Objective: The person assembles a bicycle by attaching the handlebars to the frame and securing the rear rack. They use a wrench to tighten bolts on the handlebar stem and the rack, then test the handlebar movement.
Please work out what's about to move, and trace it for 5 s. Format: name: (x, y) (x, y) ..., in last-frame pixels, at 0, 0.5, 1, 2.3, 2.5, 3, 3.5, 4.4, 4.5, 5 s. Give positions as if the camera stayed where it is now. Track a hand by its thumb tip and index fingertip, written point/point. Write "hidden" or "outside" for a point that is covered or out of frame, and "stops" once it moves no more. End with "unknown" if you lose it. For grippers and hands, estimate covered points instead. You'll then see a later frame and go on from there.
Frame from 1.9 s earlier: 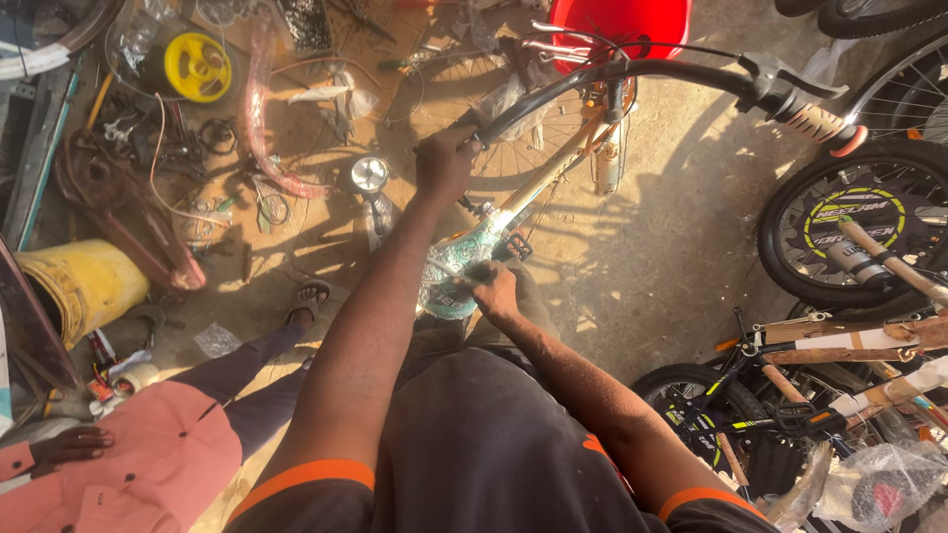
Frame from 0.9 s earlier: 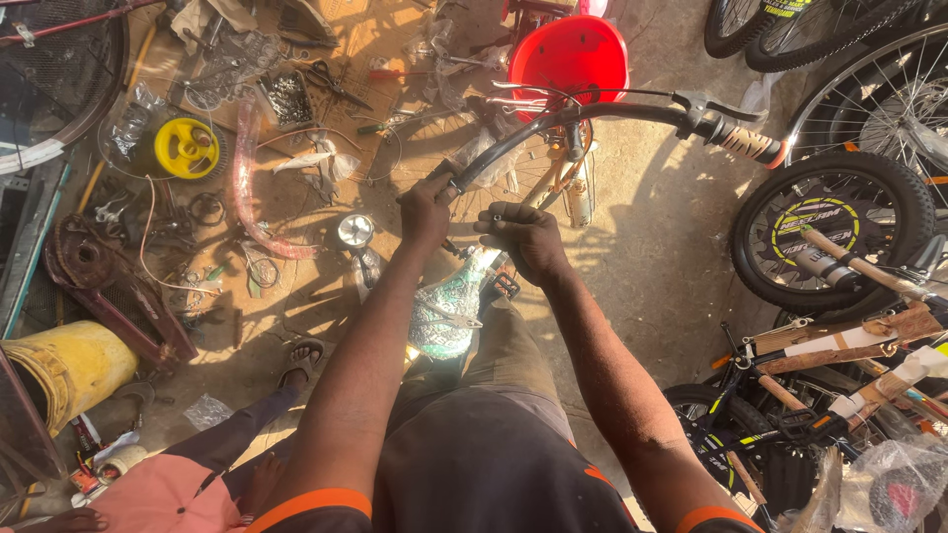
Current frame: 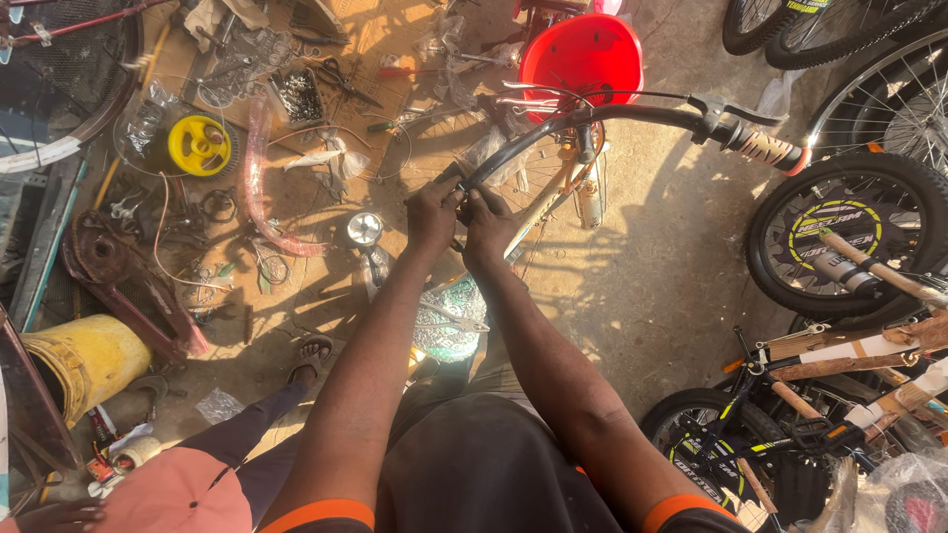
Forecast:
left hand: (462, 188)/(460, 171) (461, 187)/(458, 169) (460, 189)/(459, 171) (471, 177)/(479, 156) (473, 176)/(476, 158) (467, 179)/(474, 165) stops
right hand: (472, 181)/(472, 174) (466, 186)/(467, 174) (468, 187)/(466, 186) (488, 169)/(486, 165) (485, 171)/(485, 164) (480, 176)/(483, 153) (483, 174)/(486, 158) (488, 178)/(503, 162) (489, 174)/(503, 157) (489, 176)/(490, 159)

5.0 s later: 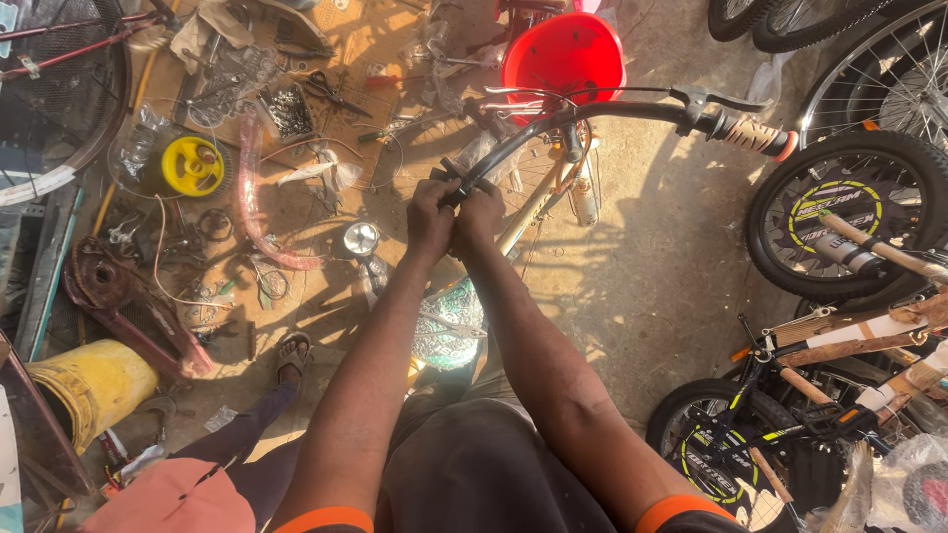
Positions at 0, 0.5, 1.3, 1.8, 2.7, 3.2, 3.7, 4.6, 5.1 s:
gold child's bicycle with red basket: (533, 200) (533, 199) (534, 198) (534, 201) (529, 210) (529, 210) (529, 210) (529, 210) (512, 226)
striped handlebar grip: hidden hidden hidden hidden (447, 294) (476, 251) (503, 211) (437, 248) (400, 268)
small hex key: hidden hidden hidden hidden (605, 182) (655, 91) (587, 80) hidden hidden
left hand: (447, 200)/(460, 173) (447, 204)/(462, 172) (450, 201)/(440, 173) (451, 191)/(445, 179) (438, 260)/(434, 257) (506, 226)/(503, 221) (499, 222)/(494, 219) (484, 160)/(523, 152) (415, 269)/(408, 258)
right hand: (476, 180)/(476, 164) (472, 184)/(473, 162) (471, 187)/(461, 196) (470, 181)/(469, 199) (594, 197)/(589, 205) (671, 73)/(663, 85) (589, 85)/(581, 75) (556, 109)/(537, 85) (472, 177)/(460, 174)

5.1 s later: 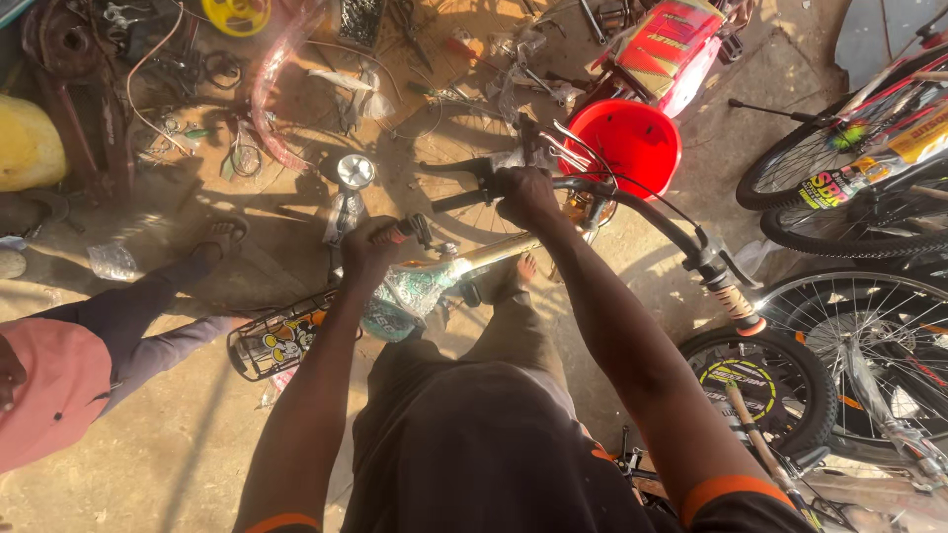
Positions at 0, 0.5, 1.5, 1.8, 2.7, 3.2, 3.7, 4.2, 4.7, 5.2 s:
gold child's bicycle with red basket: (501, 249) (497, 247) (488, 243) (493, 241) (484, 244) (516, 248) (520, 245) (512, 238) (518, 240) (520, 243)
striped handlebar grip: (397, 232) (411, 217) (423, 209) (441, 206) stops
metal pliers: (400, 305) (400, 305) (400, 305) (400, 305) (393, 293) (426, 249) (395, 280) (410, 260) (370, 296) (429, 242)
left hand: (399, 235)/(398, 222) (425, 225)/(415, 217) (433, 231)/(434, 218) (230, 177)/(256, 172) (396, 316)/(407, 289) (449, 252)/(444, 270) (476, 188)/(464, 173) (507, 191)/(499, 164) (504, 199)/(510, 172) (501, 194)/(508, 174)
right hand: (498, 190)/(490, 180) (490, 185)/(491, 194) (488, 196)/(495, 201) (488, 195)/(495, 200) (515, 200)/(508, 178) (429, 336)/(441, 278) (407, 312)/(403, 274) (402, 292)/(391, 267) (396, 304)/(383, 280) (405, 289)/(409, 263)

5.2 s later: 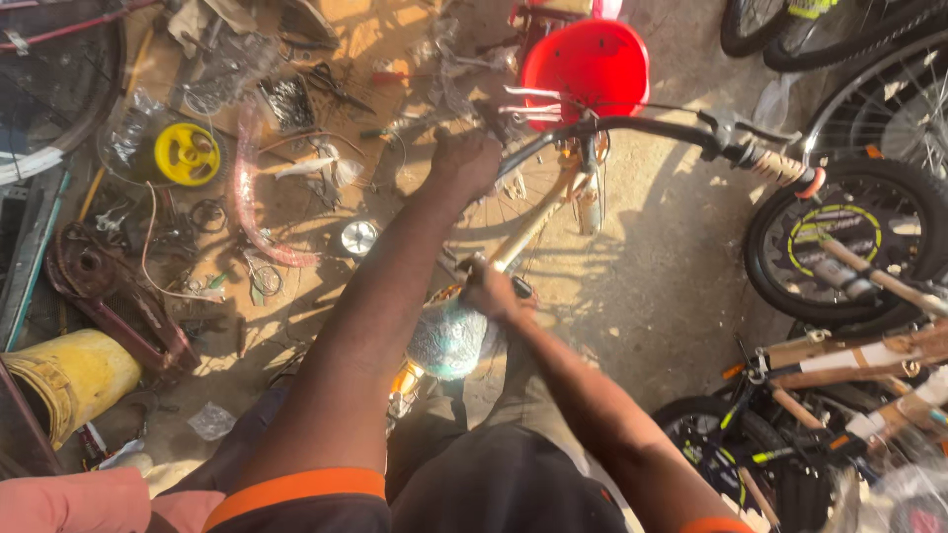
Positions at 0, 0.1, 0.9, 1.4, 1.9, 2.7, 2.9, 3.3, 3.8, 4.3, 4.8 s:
metal pliers: (450, 268) (421, 323) (430, 311) (449, 264) (522, 281) (585, 250) (565, 234) (478, 225) (507, 223) (533, 224) (524, 233)
left hand: (489, 191)/(485, 168) (489, 188)/(487, 166) (486, 188)/(483, 171) (489, 196)/(482, 175) (426, 200)/(426, 195) (364, 209)/(364, 222) (455, 243)/(457, 251) (501, 218)/(505, 218) (520, 209)/(528, 215) (548, 227)/(551, 226) (539, 232)/(542, 233)
right hand: (451, 323)/(443, 298) (441, 336)/(420, 317) (438, 330)/(414, 314) (444, 313)/(423, 286) (546, 309)/(532, 274) (605, 285)/(596, 247) (577, 269)/(571, 238) (562, 258)/(550, 233) (618, 89)/(607, 78) (560, 136)/(544, 81) (572, 111)/(569, 113)

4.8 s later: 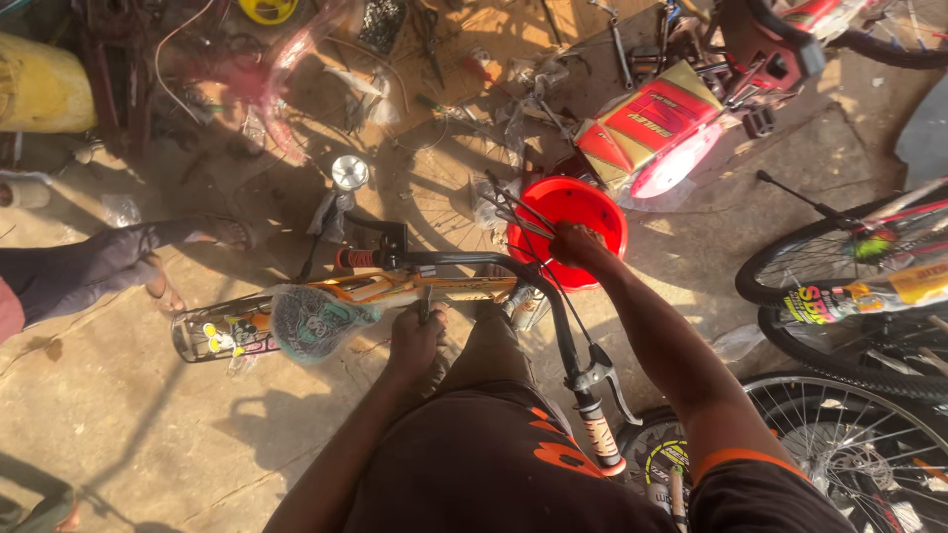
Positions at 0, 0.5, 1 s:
metal pliers: (425, 306) (442, 303) (475, 340)
socket wrench and red-handled tool: (536, 225) (631, 282) (702, 438)
left hand: (441, 312)/(445, 314) (454, 317)/(457, 314) (487, 359)/(492, 356)
right hand: (556, 239)/(556, 236) (638, 342)/(644, 333) (653, 473)/(654, 453)

